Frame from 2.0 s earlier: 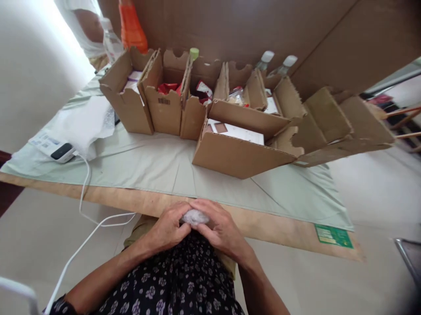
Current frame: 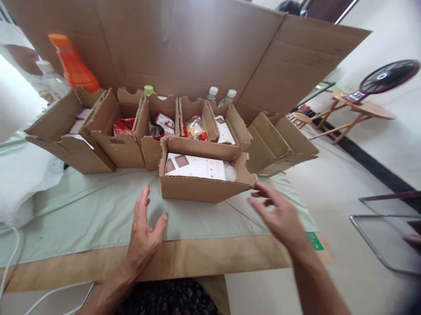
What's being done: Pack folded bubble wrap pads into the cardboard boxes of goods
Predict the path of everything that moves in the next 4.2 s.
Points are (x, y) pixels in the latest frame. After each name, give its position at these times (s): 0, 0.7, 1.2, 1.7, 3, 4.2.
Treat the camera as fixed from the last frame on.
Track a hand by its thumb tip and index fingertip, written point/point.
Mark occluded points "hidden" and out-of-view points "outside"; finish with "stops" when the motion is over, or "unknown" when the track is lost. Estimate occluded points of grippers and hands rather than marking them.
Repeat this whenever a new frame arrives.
bubble wrap pad: (230, 172) (221, 195) (236, 223) (275, 234) (272, 193) hidden
cardboard box with white carton: (203, 175) (185, 195) (202, 217) (244, 224) (274, 169) (261, 143)
left hand: (163, 211)/(149, 187) (160, 234)/(147, 207) (163, 231)/(158, 211) (205, 227)/(192, 200) (253, 212)/(245, 185) (237, 207)/(234, 186)
right hand: (248, 194)/(248, 185) (213, 227)/(224, 203) (227, 258)/(235, 230) unknown

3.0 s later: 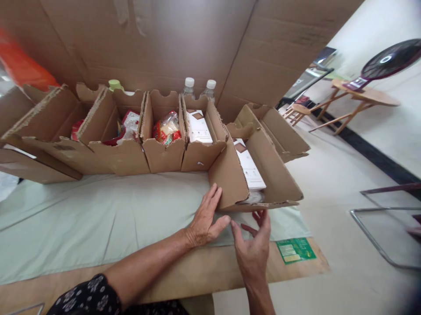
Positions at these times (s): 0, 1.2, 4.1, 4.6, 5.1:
cardboard box with white carton: (253, 171) (243, 140) (236, 140) stops
cardboard box with white carton: (203, 133) (203, 133) hidden (147, 178) (132, 179)
left hand: (230, 220)/(224, 189) (217, 213)/(215, 189) unknown
right hand: (231, 221)/(263, 208) (221, 189)/(224, 172) (181, 192)/(193, 155) (179, 224)/(185, 213) (2, 232)/outside

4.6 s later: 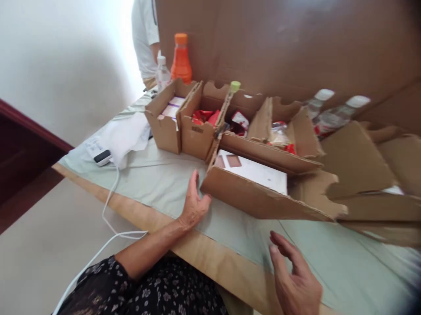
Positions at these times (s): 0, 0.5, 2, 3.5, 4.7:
cardboard box with white carton: (263, 184) (249, 181) stops
bubble wrap pad: hidden hidden (251, 274) (309, 276) (292, 286)
left hand: (208, 193)/(195, 169) (195, 222)/(201, 202) unknown
right hand: (270, 240)/(270, 231) (150, 177)/(146, 175) (319, 302)/(292, 279) outside outside/(303, 311)

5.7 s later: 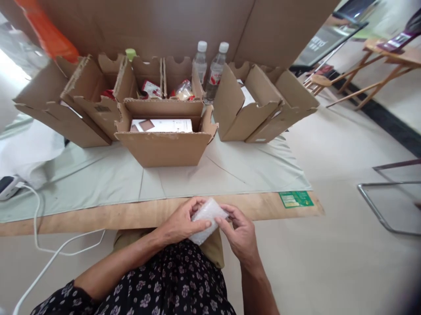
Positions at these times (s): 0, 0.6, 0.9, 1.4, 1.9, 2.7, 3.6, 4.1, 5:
cardboard box with white carton: (166, 136) (166, 136) (166, 136) (166, 136) (169, 133) (223, 162) (242, 143) (237, 140) (219, 108)
bubble wrap pad: (207, 220) (256, 144) (213, 118) (200, 126) (197, 127) (251, 164) (254, 164) (248, 160) hidden
left hand: (213, 226)/(213, 207) (175, 185)/(181, 173) (179, 192)/(184, 182) (179, 194)/(185, 184) (146, 153)/(127, 132) (185, 184)/(169, 151) (222, 161)/(213, 142) (215, 154)/(211, 136) (201, 145)/(202, 142)
right hand: (217, 216)/(219, 206) (251, 146)/(255, 129) (216, 113)/(218, 93) (202, 126)/(194, 123) (197, 154)/(204, 139) (235, 188)/(245, 183) (237, 181)/(258, 166) (226, 176)/(251, 167) (211, 145)/(214, 133)

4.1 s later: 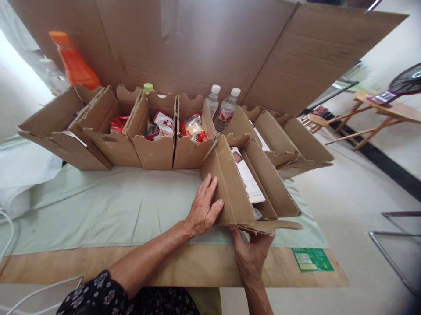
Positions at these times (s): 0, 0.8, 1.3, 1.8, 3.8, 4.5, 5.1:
cardboard box with white carton: (245, 186) (227, 147) (228, 135) stops
cardboard box with cracker bag: (194, 131) (194, 131) (194, 131) (222, 218) (181, 175) stops
bubble wrap pad: hidden hidden hidden hidden (123, 299) (172, 252) (166, 257)
left hand: (221, 201)/(217, 177) (205, 185)/(206, 179) (203, 184)/(205, 179) (158, 224)/(145, 200) (112, 222)/(133, 227) (141, 240)/(142, 219) (126, 262)/(134, 224)
right hand: (230, 225)/(258, 217) (216, 186)/(221, 173) (197, 153)/(199, 133) (270, 280)/(258, 264) (180, 264)/(168, 274) (202, 300)/(191, 298) (209, 296)/(201, 293)

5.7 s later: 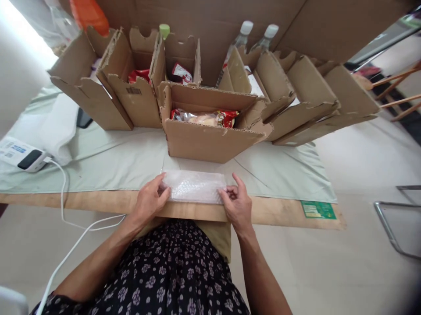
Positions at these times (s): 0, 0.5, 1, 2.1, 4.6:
bubble wrap pad: (194, 187) (193, 191) (207, 205) (198, 187) (226, 145)
left hand: (168, 188)/(168, 175) (166, 187)/(166, 187) (191, 195)/(201, 184) (192, 210)/(196, 194) (208, 191)/(214, 185)
right hand: (220, 190)/(230, 175) (216, 185)/(218, 185) (215, 227)/(225, 208) (206, 210)/(199, 202) (232, 130)/(233, 130)

